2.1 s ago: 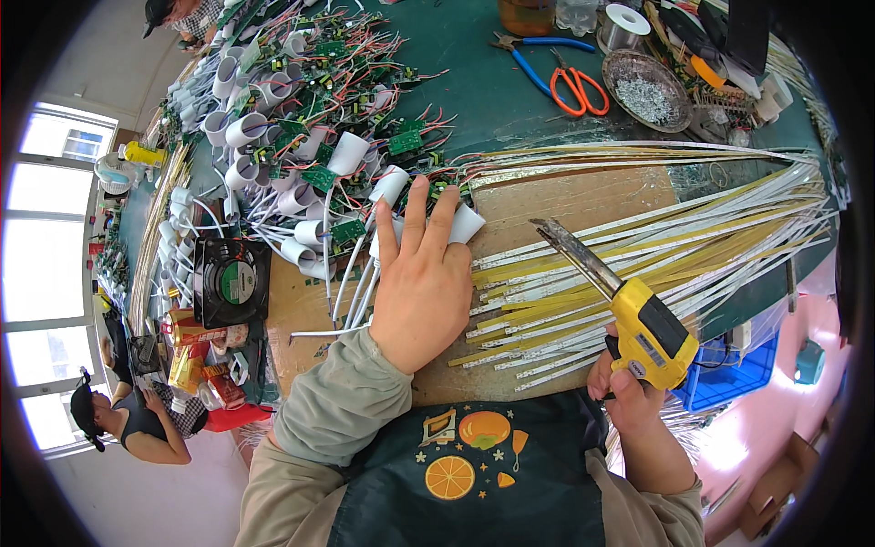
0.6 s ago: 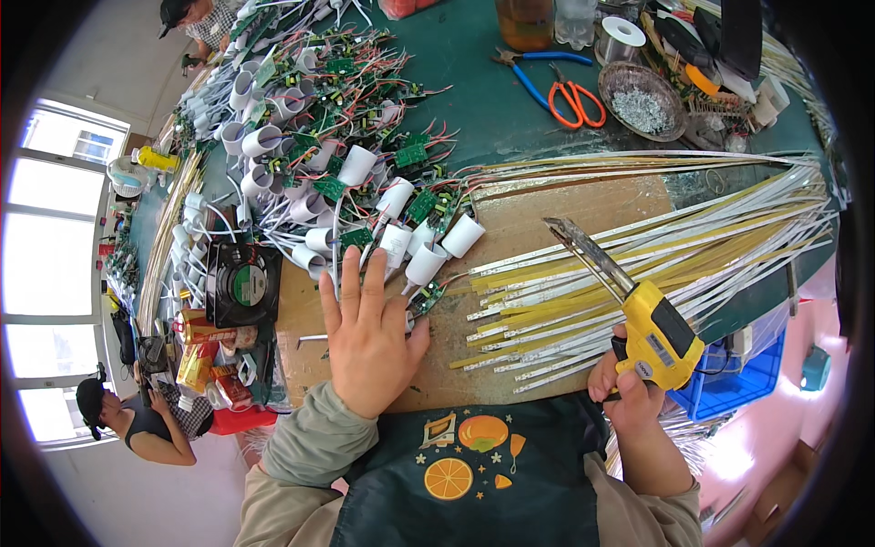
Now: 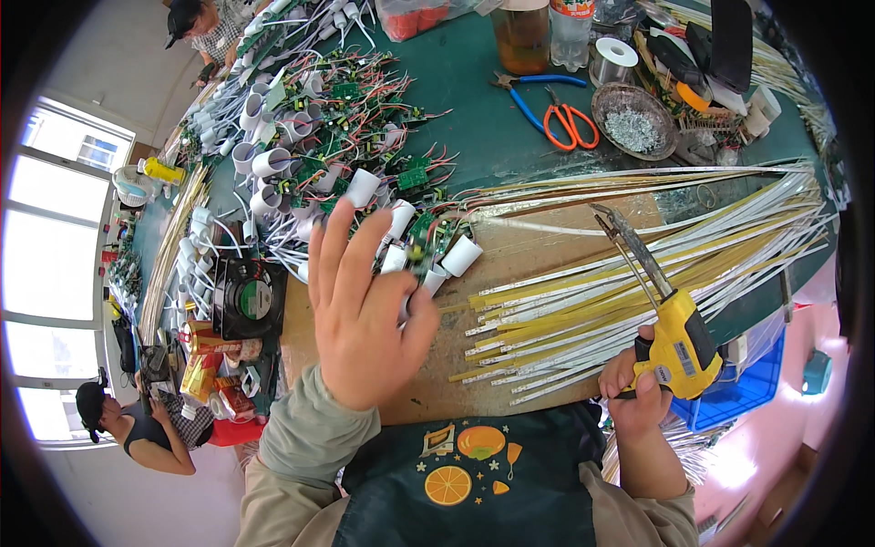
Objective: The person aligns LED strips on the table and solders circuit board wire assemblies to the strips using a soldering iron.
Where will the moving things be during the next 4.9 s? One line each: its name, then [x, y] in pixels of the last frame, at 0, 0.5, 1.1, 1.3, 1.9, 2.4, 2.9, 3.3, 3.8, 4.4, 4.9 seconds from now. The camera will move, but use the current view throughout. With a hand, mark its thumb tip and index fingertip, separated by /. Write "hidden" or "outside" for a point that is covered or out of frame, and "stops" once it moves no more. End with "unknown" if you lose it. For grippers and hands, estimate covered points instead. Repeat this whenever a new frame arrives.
white socket with cable and circuit board: [409, 280] [413, 271] [417, 261] stops
thin white LED strip: [629, 231] [643, 177] [641, 175] hidden hidden hidden hidden hidden hidden hidden hidden
left hand: [411, 286]/[405, 283] [468, 219]/[463, 190] [495, 235]/[494, 214] [524, 339]/[525, 283] [506, 358]/[499, 299] [504, 382]/[505, 327] [492, 334]/[494, 315] [490, 340]/[493, 317] [484, 331]/[484, 322] [478, 323]/[486, 309] [483, 326]/[481, 319]

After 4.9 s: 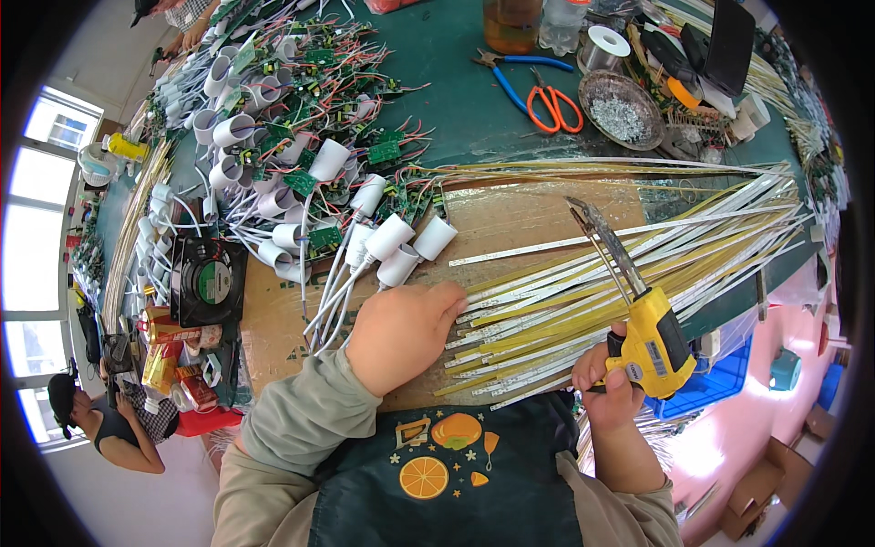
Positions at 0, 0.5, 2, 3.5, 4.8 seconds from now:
left hand: [456, 311]/[453, 303] [455, 308]/[451, 295] [447, 301]/[446, 288] [484, 333]/[479, 317] [465, 295]/[470, 294]

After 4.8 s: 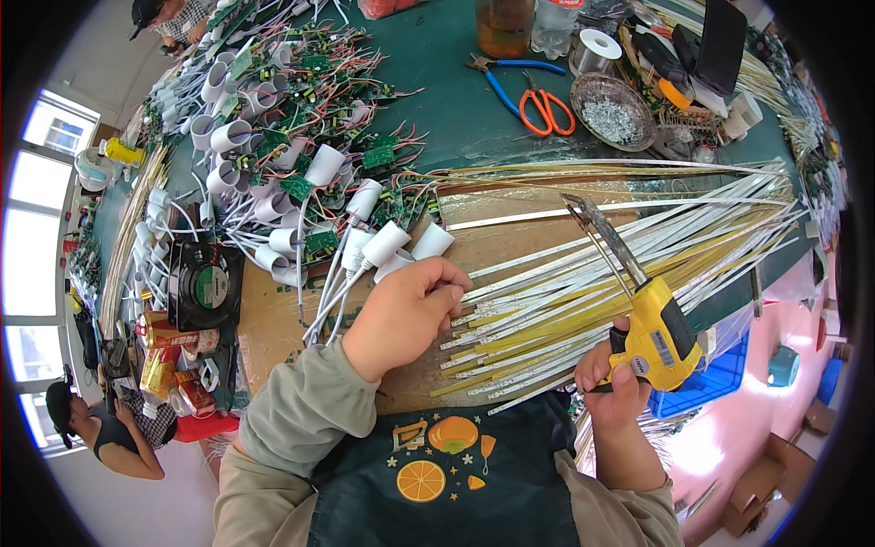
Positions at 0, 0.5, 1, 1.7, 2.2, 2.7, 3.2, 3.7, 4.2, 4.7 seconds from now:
yellow soldering gun: [655, 317] [658, 318] [655, 319] [651, 313] [649, 317] [647, 319] [645, 321] [642, 322] [576, 356] [552, 354]
white socket with cable and circuit board: [284, 241] [284, 241] [284, 241] hidden hidden [327, 260] [312, 276] [351, 324] [329, 328] [331, 328]
left hand: [460, 297]/[464, 296] [506, 274]/[497, 227] [508, 356]/[484, 286] [318, 255]/[310, 236] [342, 260]/[330, 246] [348, 254]/[335, 236] [334, 278]/[317, 272] [382, 335]/[388, 317] [407, 319]/[421, 297] [409, 317]/[423, 294]
right hand: [622, 366]/[614, 314] [624, 367]/[616, 315] [624, 370]/[617, 315] [623, 365]/[615, 312] [621, 369]/[613, 315] [616, 372]/[610, 315] [614, 372]/[608, 316] [609, 375]/[603, 320] [551, 415]/[549, 359] [536, 413]/[536, 366]

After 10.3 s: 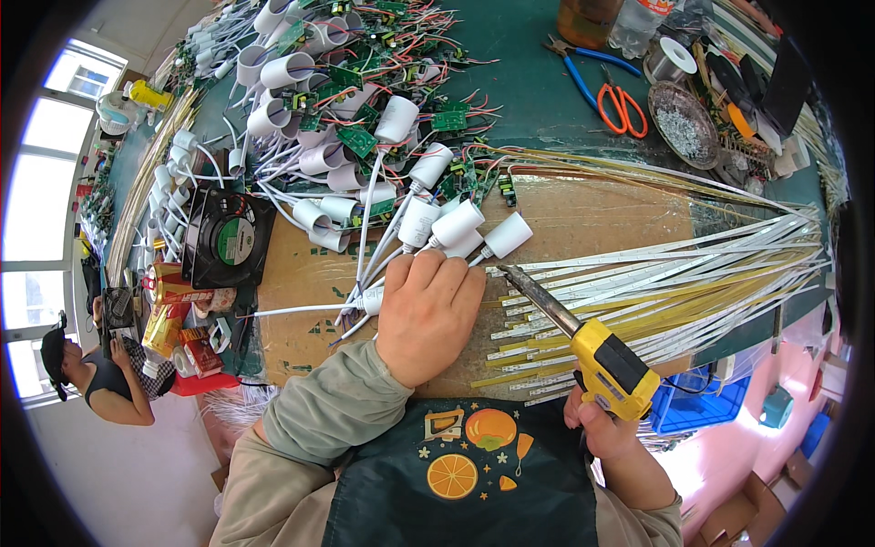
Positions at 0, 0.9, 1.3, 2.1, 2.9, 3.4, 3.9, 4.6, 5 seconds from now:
yellow soldering gun: [600, 353] [600, 357] [598, 360] [595, 365] [597, 364] [591, 362] [607, 364] [662, 336] [663, 340]
right hand: [573, 409]/[578, 362] [571, 413]/[578, 365] [572, 417]/[579, 369] [571, 417]/[576, 393] [571, 419]/[578, 372] [571, 419]/[573, 374] [575, 423]/[581, 370] [637, 387]/[633, 334] [636, 390]/[633, 335]

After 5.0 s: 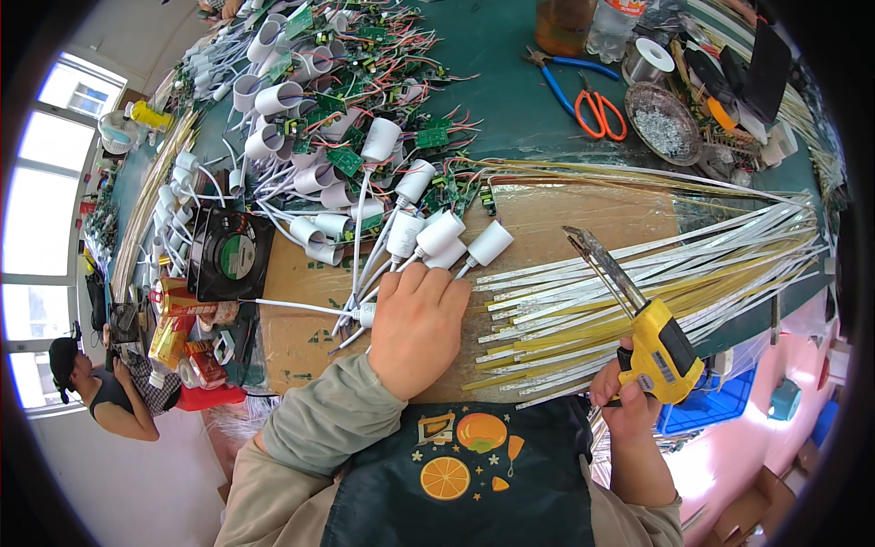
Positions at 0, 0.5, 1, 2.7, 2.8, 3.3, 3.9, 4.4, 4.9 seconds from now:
yellow soldering gun: [652, 336] [671, 350] [666, 343] [670, 337] [670, 338] [669, 341] [667, 341] [640, 360] [589, 359]
white socket with cable and circuit board: [368, 315] [372, 318] [434, 226] [419, 214] stops
white socket with cable and circuit board: hidden hidden hidden [340, 247] [341, 251] [383, 320] [375, 310] stops
thin white LED strip: [636, 249] [651, 235] [647, 166] stops
left hand: [455, 304]/[462, 293] [441, 279]/[454, 259] [442, 142]/[444, 137] [338, 261]/[341, 236] [350, 259]/[356, 236] [426, 335]/[440, 314] [458, 305]/[467, 291] [451, 300]/[466, 286] [452, 301]/[468, 285]
right hand: [626, 387]/[622, 334] [636, 401]/[631, 340] [637, 397]/[631, 336] [644, 386]/[638, 332] [643, 386]/[637, 332] [641, 391]/[636, 334] [635, 394]/[629, 335] [613, 421]/[607, 354] [568, 416]/[570, 370]

